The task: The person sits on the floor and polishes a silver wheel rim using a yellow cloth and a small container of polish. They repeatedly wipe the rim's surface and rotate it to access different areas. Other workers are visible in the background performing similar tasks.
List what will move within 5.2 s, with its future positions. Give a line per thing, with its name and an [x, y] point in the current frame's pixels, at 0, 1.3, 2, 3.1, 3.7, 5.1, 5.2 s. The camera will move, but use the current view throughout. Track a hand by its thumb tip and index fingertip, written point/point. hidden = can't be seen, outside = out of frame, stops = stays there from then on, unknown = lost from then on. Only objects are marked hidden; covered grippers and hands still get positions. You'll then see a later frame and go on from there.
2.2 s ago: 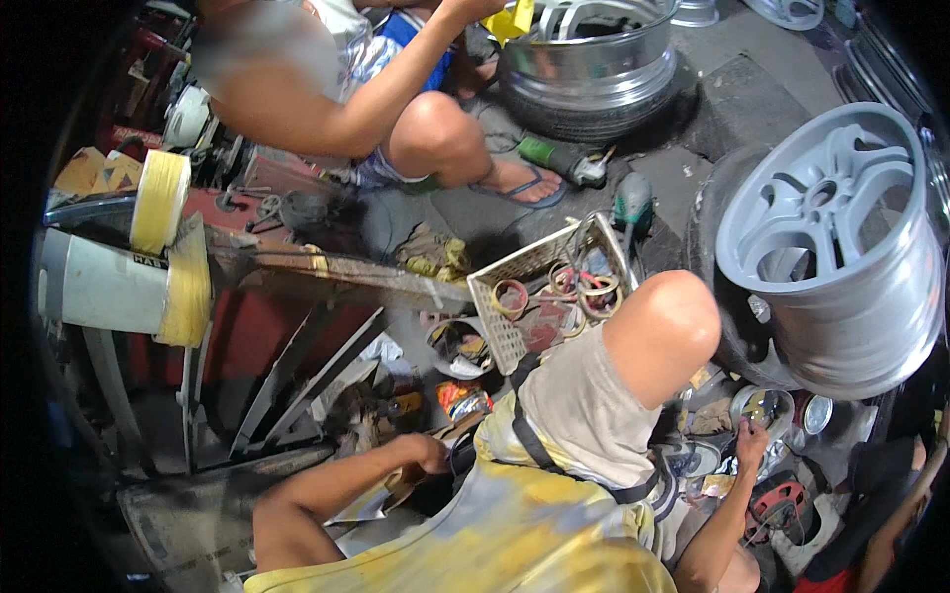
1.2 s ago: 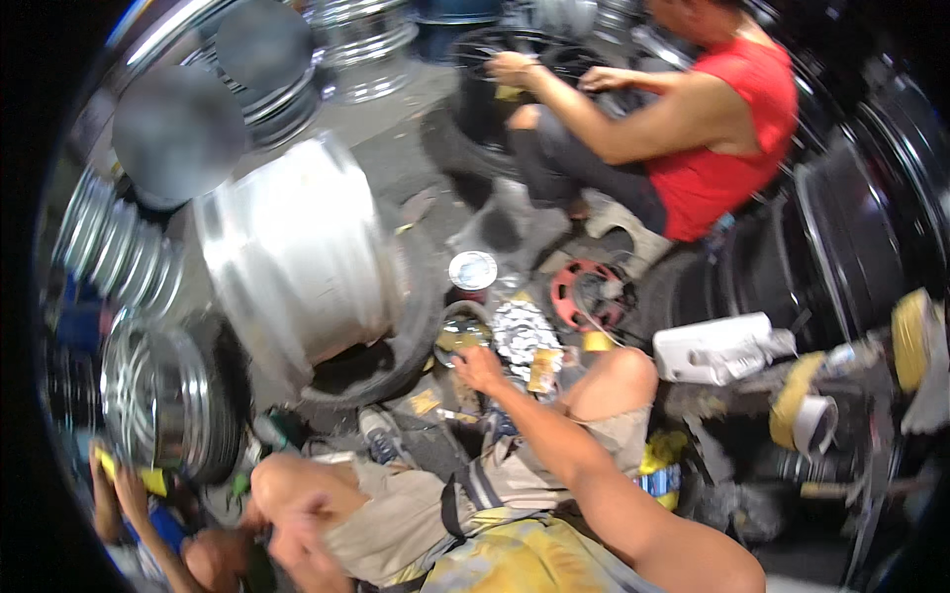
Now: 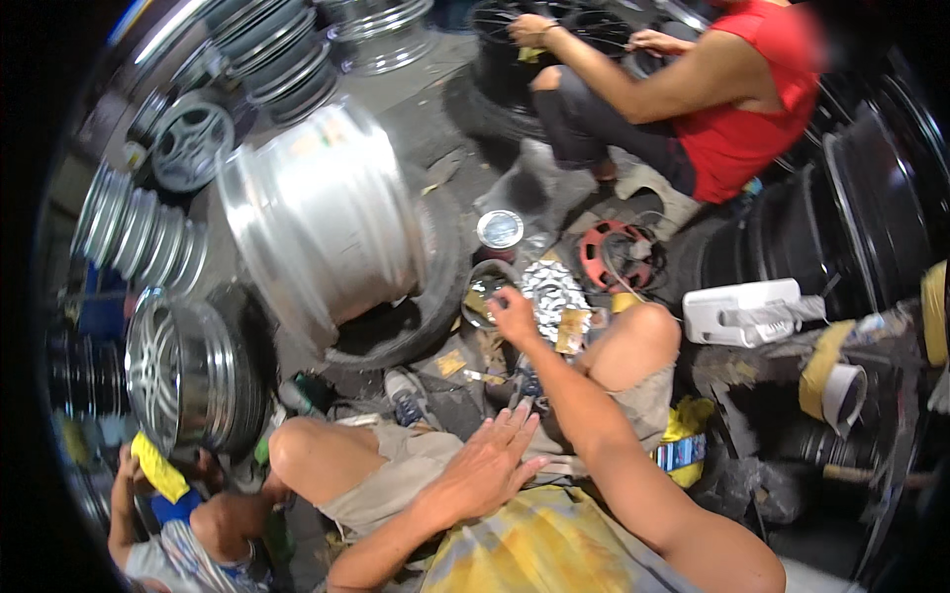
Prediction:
silver wheel rim: [324, 230] [324, 230] [324, 230] [334, 221] stops
small dark sandpaper piece: [497, 299] [511, 294] [442, 234] [372, 185] [374, 170] [371, 182] [372, 178]
left hand: [541, 464]/[528, 418] [461, 375]/[445, 368] [241, 221]/[237, 251] [230, 169]/[226, 187] [233, 174]/[235, 184] stops
right hand: [487, 301]/[494, 295] [504, 297]/[512, 287] [442, 239]/[445, 236] [377, 184]/[394, 188] [375, 176]/[394, 184] [371, 180]/[390, 190] [376, 182]/[394, 193]

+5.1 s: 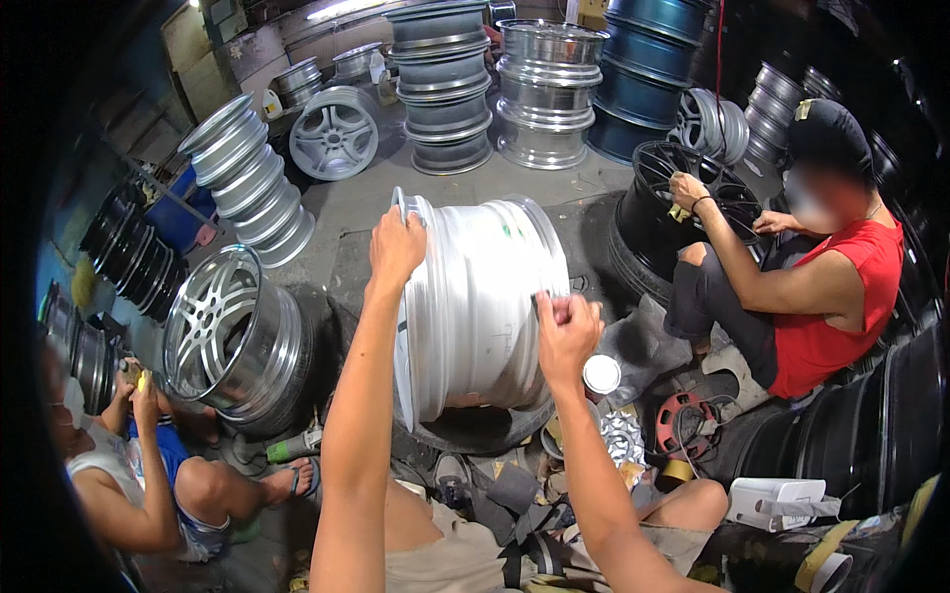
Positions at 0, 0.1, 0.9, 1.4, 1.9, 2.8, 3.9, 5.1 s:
small dark sandpaper piece: [539, 298] [541, 295] [543, 291] [539, 302] [545, 311] [542, 299] [648, 356] [617, 377]
left hand: [412, 213]/[402, 220] [411, 212]/[402, 219] [409, 212]/[400, 219] [409, 212]/[401, 218] [410, 215]/[401, 220] [411, 214]/[403, 220] [562, 500]/[546, 487] [497, 501]/[495, 490]
right hand: [541, 296]/[553, 314] [543, 300]/[554, 317] [544, 297]/[557, 316] [542, 298]/[554, 317] [543, 309]/[554, 326] [542, 300]/[557, 317] [651, 353]/[647, 366] [619, 378]/[619, 385]

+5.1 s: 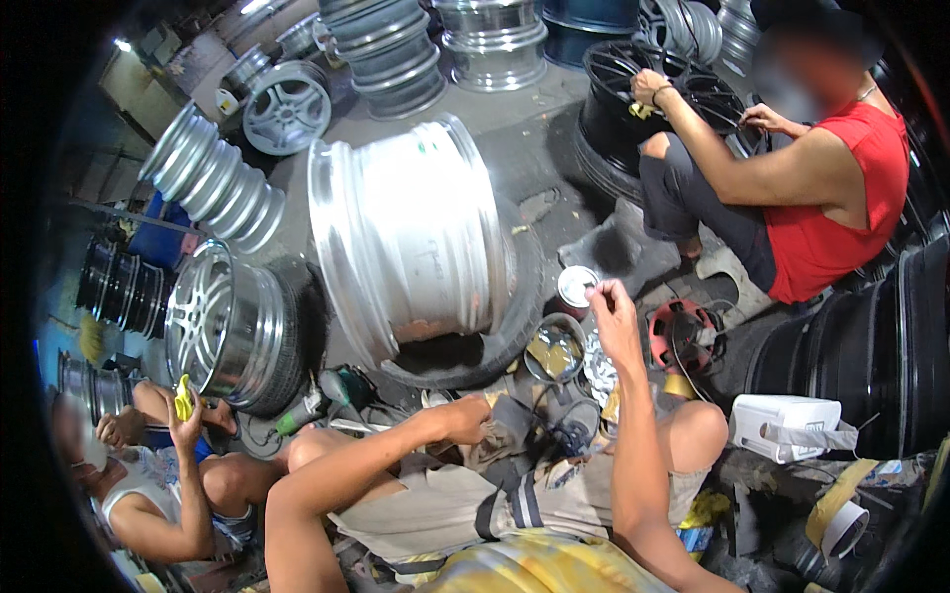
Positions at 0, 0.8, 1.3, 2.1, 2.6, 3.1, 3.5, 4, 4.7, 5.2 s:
silver wheel rim: [408, 237] [408, 237] [408, 237] [424, 232] stops
beige rag: [478, 445] [459, 253] [385, 232] [381, 168] [385, 170] [382, 172] [388, 165] stops
small dark sandpaper piece: [591, 289] [527, 311] [524, 294] [484, 248] [486, 262] [483, 259] [483, 248] [485, 259] [485, 248] [486, 236]
left hand: [484, 436]/[483, 424] [485, 218]/[482, 181] [389, 216]/[411, 190] [344, 153]/[325, 152] [344, 156]/[327, 150] [344, 155]/[327, 147] [346, 153]/[331, 146] [349, 155]/[335, 147] [346, 158]/[330, 147] [351, 165]/[333, 150]
right hand: [591, 291]/[595, 298] [520, 311]/[525, 298] [521, 302]/[521, 282] [500, 274]/[487, 245] [503, 287]/[488, 257] [502, 284]/[486, 254] [502, 274]/[486, 245] [502, 282]/[487, 253] [495, 277]/[493, 251] [497, 269]/[495, 240]

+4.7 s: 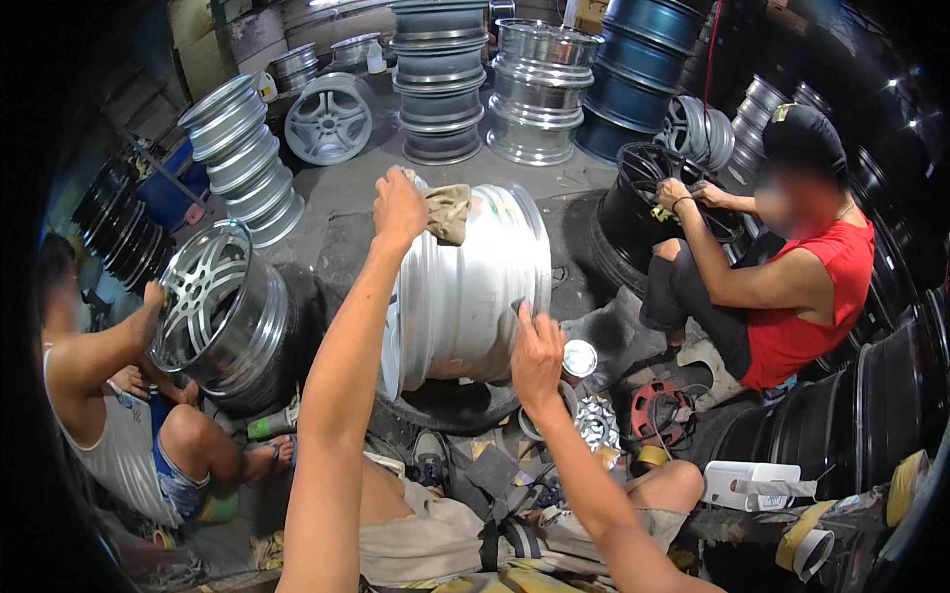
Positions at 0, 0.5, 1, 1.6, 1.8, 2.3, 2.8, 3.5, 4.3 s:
beige rag: [445, 211] [448, 211] [447, 210] [448, 203] [474, 262] [365, 448] [388, 416] [361, 385] [354, 342]
small dark sandpaper piece: [521, 307] [524, 297] [521, 305] [518, 365] [551, 395] [532, 389] [524, 361] [547, 410] [541, 405]
left hand: [413, 192]/[399, 176] [415, 200]/[400, 180] [414, 190]/[400, 175] [493, 208]/[508, 170] [509, 294]/[537, 268] [395, 423]/[381, 405] [406, 380]/[391, 375] [365, 341]/[360, 347] [342, 288]/[350, 305]
right hand: [524, 334]/[528, 311] [527, 328]/[532, 302] [525, 332]/[526, 303] [521, 388]/[522, 362] [548, 393]/[554, 375] [528, 389]/[529, 385] [521, 358]/[525, 358] [545, 418]/[551, 414] [543, 414]/[548, 409]

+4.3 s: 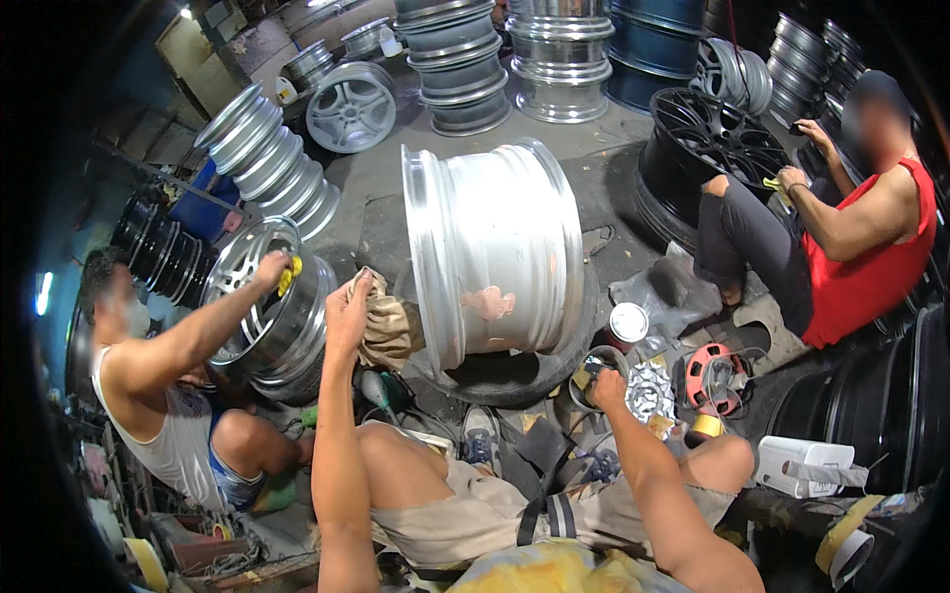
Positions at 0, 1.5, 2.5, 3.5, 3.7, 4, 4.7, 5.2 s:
beige rag: [384, 326] [367, 254] [371, 258] stops
small dark sandpaper piece: [592, 372] [564, 271] [559, 251] [565, 282] [560, 262] [563, 266] [566, 280] [564, 273]
left hand: [367, 274]/[378, 290] [421, 176]/[411, 186] [422, 179]/[413, 188] stops
right hand: [595, 381]/[600, 376] [560, 271]/[578, 294] [560, 255]/[575, 278] [563, 283]/[580, 305] [562, 272]/[578, 295] stops

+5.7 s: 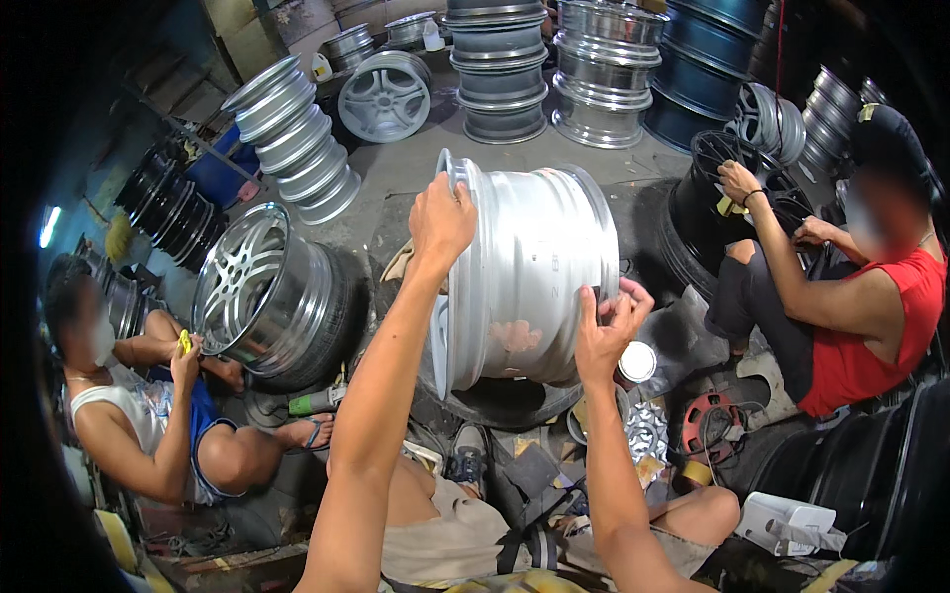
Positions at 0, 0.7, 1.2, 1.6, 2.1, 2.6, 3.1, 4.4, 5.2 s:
beige rag: [398, 264] [395, 264] [494, 228] [496, 345] [476, 262] [481, 259] [484, 261] [490, 258] [496, 261]
small dark sandpaper piece: [588, 291] [583, 295] [630, 378] [592, 407] [596, 404] [626, 378] [586, 311] [585, 280] [591, 304]
left hand: [461, 187]/[451, 196] [458, 184]/[448, 186] [601, 193]/[579, 182] [528, 400]/[538, 392] [460, 187]/[431, 175] [453, 182]/[441, 187] [455, 184]/[444, 190] stops
right hand: [586, 292]/[602, 313] [580, 297]/[601, 319] [616, 365]/[630, 390] [588, 404]/[599, 406] [597, 412]/[600, 410] [623, 379]/[627, 375] [582, 330]/[587, 314] [592, 309]/[588, 289] [592, 317]/[592, 298]

